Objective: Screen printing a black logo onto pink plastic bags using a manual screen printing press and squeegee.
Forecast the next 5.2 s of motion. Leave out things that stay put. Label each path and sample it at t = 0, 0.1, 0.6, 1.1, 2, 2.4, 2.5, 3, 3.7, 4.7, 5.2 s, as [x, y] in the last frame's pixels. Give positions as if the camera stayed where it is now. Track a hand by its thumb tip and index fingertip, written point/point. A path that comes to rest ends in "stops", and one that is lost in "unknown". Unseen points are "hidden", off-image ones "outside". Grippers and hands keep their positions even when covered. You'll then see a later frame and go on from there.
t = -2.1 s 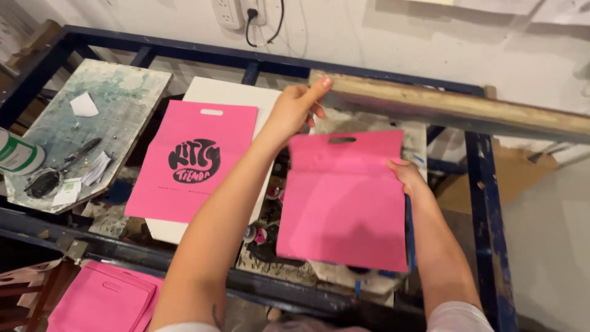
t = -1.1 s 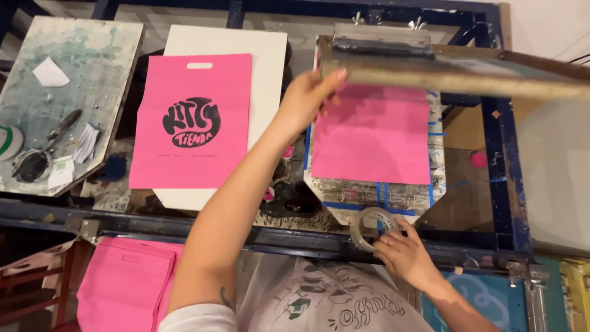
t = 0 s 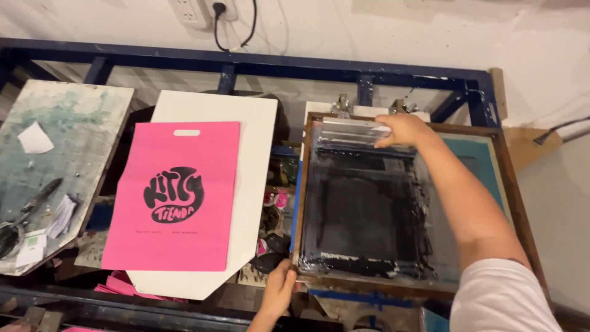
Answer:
pink plastic bag: [368, 252] [368, 252] [368, 252] [368, 252] [368, 252] [368, 252] [368, 252] [368, 252] [365, 201] stops
wooden screen printing frame: [415, 201] [414, 201] [415, 203] [413, 203] [410, 203] [418, 206] [418, 206] [461, 181] [468, 125] [459, 121] [443, 113]
metal squeegee: [367, 135] [365, 143] [381, 216] [391, 284] [379, 140] [368, 128] [371, 128] [384, 165] hidden hidden hidden
left hand: [294, 271]/[296, 278] [293, 270]/[296, 279] [290, 266]/[298, 280] [289, 265]/[299, 269] [295, 273]/[297, 268] [300, 276]/[280, 245] [303, 279]/[283, 247] [312, 223]/[301, 200] [330, 145]/[317, 121] [325, 132]/[311, 106] [330, 131]/[308, 85]
right hand: [375, 149]/[377, 123] [375, 155]/[377, 130] [383, 222]/[390, 210] [396, 280]/[403, 272] [379, 150]/[386, 130] [365, 131]/[367, 116] [370, 128]/[372, 112] [485, 325]/[482, 310] [344, 266]/[340, 258] [347, 278]/[344, 267] [356, 269]/[341, 256]

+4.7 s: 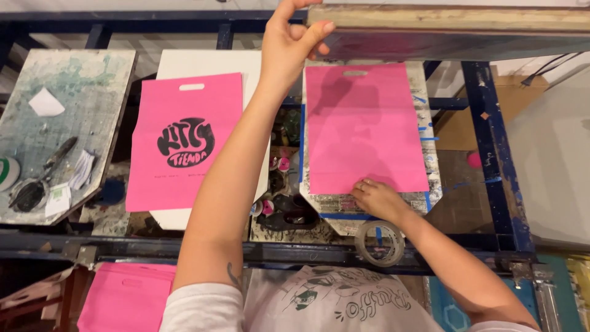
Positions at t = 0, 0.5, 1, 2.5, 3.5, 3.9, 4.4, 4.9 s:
pink plastic bag: [364, 127] [363, 128] [362, 138] [357, 144] [366, 209] stops
wooden screen printing frame: [447, 37] [433, 33] [429, 37] [431, 33] [434, 33] [436, 39] [447, 39] [441, 88]
left hand: [331, 24]/[317, 5] [336, 21]/outside [334, 24]/[331, 25] [329, 25]/[318, 6] [333, 24]/[321, 5] [333, 30]/[321, 12] [334, 38]/[321, 18] [323, 121]/[306, 93]
right hand: [354, 202]/[351, 194] [361, 199]/[347, 189] [351, 205]/[339, 195] [406, 118]/[415, 126] [377, 124]/[385, 121] [304, 152]/[310, 125] [347, 192]/[343, 160] [367, 176]/[389, 152]

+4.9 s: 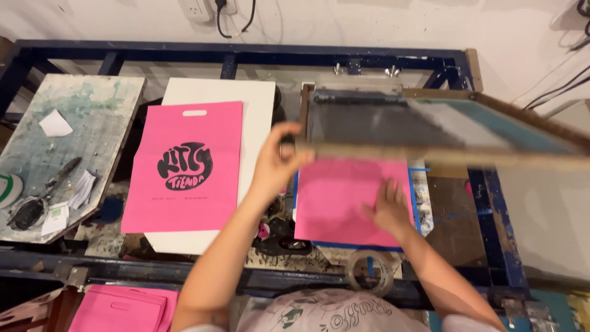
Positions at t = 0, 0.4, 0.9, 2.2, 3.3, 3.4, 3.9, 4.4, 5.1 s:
wooden screen printing frame: [429, 124] [398, 160] stops
metal squeegee: [358, 87] [358, 87] [353, 97] [369, 147] [376, 161] [374, 141] [371, 125] [370, 168] [368, 202]
left hand: [313, 156]/[298, 129] [309, 231]/[288, 206] [309, 233]/[282, 209] [325, 160]/[325, 159] [332, 163]/[335, 159] [331, 146]/[335, 142] [327, 141]/[326, 140] [322, 185]/[322, 185] [341, 216]/[337, 198]
right hand: [359, 206]/[381, 183] [390, 155]/[386, 143] [361, 116]/[363, 92] [361, 167]/[377, 157] [370, 176]/[386, 162] [369, 157]/[383, 143] [361, 150]/[375, 137] [361, 194]/[378, 182] [365, 218]/[386, 204]

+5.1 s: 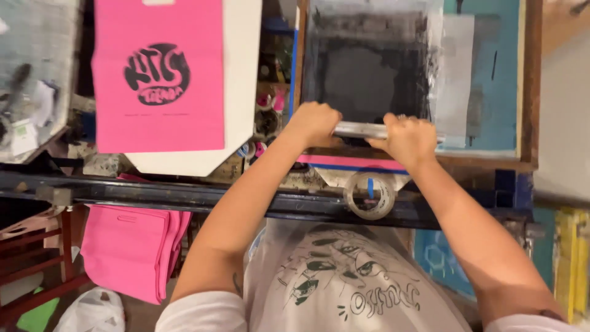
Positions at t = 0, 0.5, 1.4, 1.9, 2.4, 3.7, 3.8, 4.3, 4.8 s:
wooden screen printing frame: [417, 65] [416, 80] [485, 32] [463, 47] [429, 69] [416, 79] stops
metal squeegee: [376, 133] [374, 136] outside [421, 14] [381, 100] [370, 134] [370, 139] [379, 133] [376, 128]
left hand: [341, 146]/[338, 125] [297, 147]/[295, 168] [241, 35]/[299, 66] [246, 54]/[301, 84] [273, 122]/[285, 152] [320, 133]/[321, 133] [320, 133]/[320, 134] [337, 137]/[330, 97] [300, 145]/[288, 161]
right hand: [368, 147]/[394, 131] [369, 149]/[388, 134] outside [412, 6]/[479, 9] [376, 122]/[394, 97] [368, 149]/[387, 134] [369, 151]/[386, 136] [371, 146]/[394, 130] [373, 137]/[391, 126]

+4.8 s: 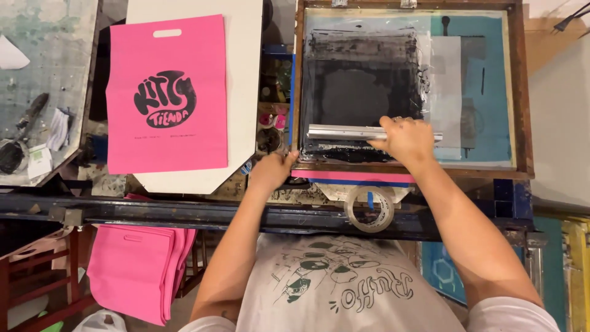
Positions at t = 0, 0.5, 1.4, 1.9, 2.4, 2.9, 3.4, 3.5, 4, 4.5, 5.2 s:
wooden screen printing frame: [413, 88] [411, 87] [456, 55] [449, 66] [447, 74] [421, 85] [413, 85] [413, 85] [410, 89] stops
metal squeegee: [374, 135] [373, 133] [408, 34] [399, 57] [412, 47] [414, 71] [376, 136] [375, 141] [370, 118] [370, 45] [402, 55]
left hand: [301, 154]/[290, 170] [300, 159]/[280, 148] [251, 80]/[246, 62] [251, 93]/[256, 80] [260, 104]/[264, 91] [282, 153]/[276, 141] [281, 156]/[277, 144] stops
right hand: [371, 144]/[389, 133] [372, 143]/[386, 130] [401, 51]/[433, 30] [395, 72]/[440, 55] [410, 60]/[448, 46] [416, 53]/[406, 45] [353, 147]/[374, 132] [350, 151]/[374, 139] [351, 123]/[370, 109] [349, 43]/[367, 31] [401, 60]/[407, 52]

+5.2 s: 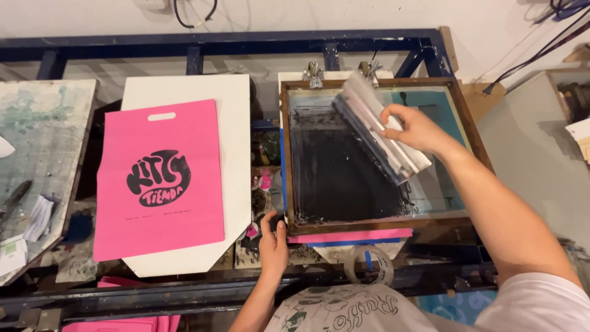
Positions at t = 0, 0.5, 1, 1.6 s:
metal squeegee: [382, 128] [346, 120] [366, 203] [360, 118]
right hand: [381, 132]/[385, 126] [354, 122]/[343, 107] [381, 208]/[365, 199] [368, 121]/[363, 105]

